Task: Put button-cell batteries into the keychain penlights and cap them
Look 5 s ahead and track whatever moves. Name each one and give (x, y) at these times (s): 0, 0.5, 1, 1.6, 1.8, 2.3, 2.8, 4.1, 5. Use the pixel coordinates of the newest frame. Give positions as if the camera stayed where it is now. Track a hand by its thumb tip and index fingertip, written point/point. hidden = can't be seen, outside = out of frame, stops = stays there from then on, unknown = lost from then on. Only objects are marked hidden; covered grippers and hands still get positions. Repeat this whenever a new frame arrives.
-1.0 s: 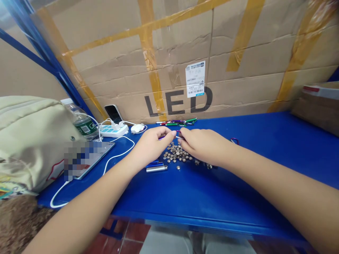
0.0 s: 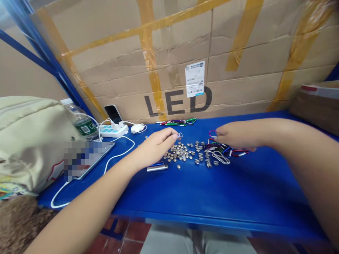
purple penlight: (169, 138) (172, 139) (176, 135) (173, 136) (170, 135) (167, 143) (167, 142) (163, 146) (154, 138)
left hand: (179, 135)/(178, 142) (180, 138)/(180, 141) (180, 138)/(182, 134) (178, 132)/(177, 141) (181, 137)/(181, 136) (176, 136)/(175, 149) (174, 143)/(176, 146) (171, 150)/(173, 149) (160, 142)/(157, 142)
right hand: (209, 138)/(217, 143) (206, 127)/(213, 136) (180, 130)/(189, 142) (177, 135)/(183, 140) (179, 134)/(184, 138) (180, 141)/(184, 141) (205, 155)/(220, 160) (197, 145)/(215, 150) (198, 147)/(211, 151)

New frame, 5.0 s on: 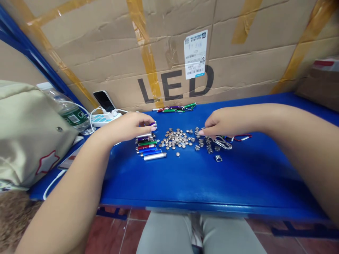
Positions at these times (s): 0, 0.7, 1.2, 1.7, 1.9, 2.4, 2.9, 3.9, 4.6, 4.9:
green penlight: (170, 111) (170, 111) (170, 111) (170, 111) (170, 111) (170, 111) (170, 111) (170, 111) (180, 111) (167, 121)
green carabiner: (180, 111) (180, 111) (180, 111) (180, 111) (180, 111) (180, 111) (180, 111) (180, 111) (187, 112) (178, 120)
left hand: (157, 129)/(154, 130) (151, 141)/(151, 137) (153, 132)/(154, 133) (155, 135)/(153, 137) (155, 136)/(152, 137) (156, 137)/(154, 136) (157, 137)/(156, 137) (165, 116)/(166, 116) (182, 114)/(186, 110) (173, 122)/(176, 118)

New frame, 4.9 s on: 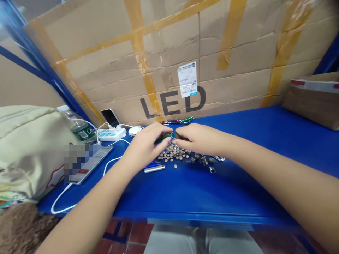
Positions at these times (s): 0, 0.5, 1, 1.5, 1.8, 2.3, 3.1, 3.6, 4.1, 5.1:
green penlight: (164, 137) (159, 137) (169, 136) (173, 144) (167, 141) (170, 145) (168, 144) (169, 136) (171, 136) (168, 138)
green carabiner: (174, 135) (175, 133) (174, 127) (179, 116) (215, 131) hidden hidden hidden hidden hidden
left hand: (169, 138)/(172, 134) (169, 138)/(170, 132) (173, 139)/(170, 137) (178, 144)/(175, 141) (176, 142)/(174, 138) (178, 146)/(177, 143) (179, 144)/(178, 141) (176, 137)/(177, 133) (171, 131)/(174, 138) (175, 137)/(175, 142)
right hand: (172, 141)/(182, 145) (175, 138)/(182, 142) (176, 130)/(180, 137) (179, 118)/(185, 128) (214, 132)/(227, 136) (225, 137)/(235, 140) (181, 139)/(189, 144) (176, 132)/(187, 141) (175, 133)/(180, 140) (176, 136)/(180, 140)

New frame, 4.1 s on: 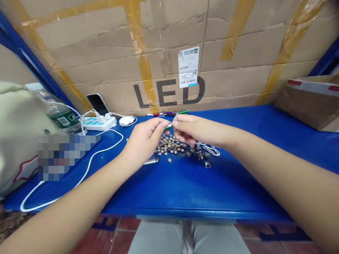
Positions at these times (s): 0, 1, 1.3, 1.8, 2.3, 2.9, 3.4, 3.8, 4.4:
green penlight: (167, 127) (163, 129) (162, 140) (164, 145) (163, 146) (161, 145) (152, 132) (143, 131) (143, 129)
left hand: (168, 122)/(170, 130) (171, 128)/(171, 134) (171, 142)/(173, 142) (171, 149)/(174, 148) (170, 150)/(174, 147) (169, 148)/(173, 145) (159, 135)/(158, 132) (148, 132)/(146, 132) (143, 132)/(144, 132)
right hand: (172, 124)/(178, 132) (173, 128)/(177, 133) (182, 141)/(187, 144) (207, 148)/(214, 148) (203, 151)/(210, 152) (194, 148)/(208, 150) (195, 145)/(204, 149) stops

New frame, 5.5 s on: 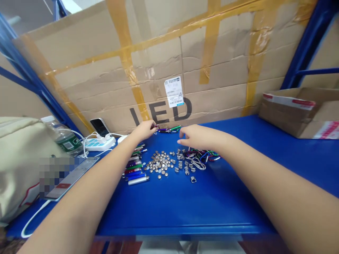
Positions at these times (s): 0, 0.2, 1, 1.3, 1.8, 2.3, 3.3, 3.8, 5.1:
red penlight: (156, 128) (156, 132) (151, 141) (151, 142) hidden hidden (155, 147) (148, 150) (149, 162)
red carabiner: hidden (163, 134) (161, 142) (161, 141) (167, 128) (203, 149) hidden hidden hidden
left hand: (156, 129)/(156, 129) (157, 134)/(161, 132) (158, 141)/(161, 145) (156, 140)/(159, 144) (158, 143)/(162, 150) (162, 148)/(162, 155) (162, 149)/(158, 149) (158, 146)/(160, 159) (157, 166)/(162, 165)
right hand: (178, 142)/(181, 140) (167, 143)/(168, 137) (161, 145)/(169, 151) (159, 143)/(167, 150) (168, 135)/(171, 137) (199, 149)/(215, 150) (160, 143)/(167, 152) (158, 146)/(162, 152) (183, 167)/(188, 169)

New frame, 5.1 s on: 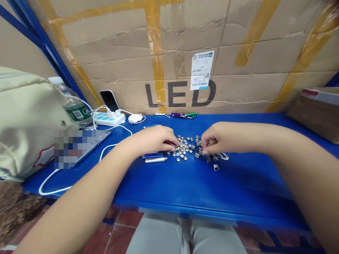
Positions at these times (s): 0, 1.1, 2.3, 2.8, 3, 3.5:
red penlight: (169, 143) (150, 128) hidden hidden hidden hidden
silver penlight: (160, 114) (160, 114) (182, 116) (177, 125) (178, 127) (178, 124)
silver carabiner: (168, 116) (168, 116) (192, 122) (185, 129) (185, 130) (185, 124)
left hand: (175, 149)/(180, 148) (153, 123)/(151, 129) (182, 119)/(187, 117) (176, 128)/(185, 125) (176, 129)/(185, 126) (179, 126)/(185, 122)
right hand: (206, 153)/(211, 156) (198, 139)/(206, 143) (184, 129)/(185, 129) (181, 135)/(187, 140) (183, 136)/(189, 144) (187, 132)/(190, 133)

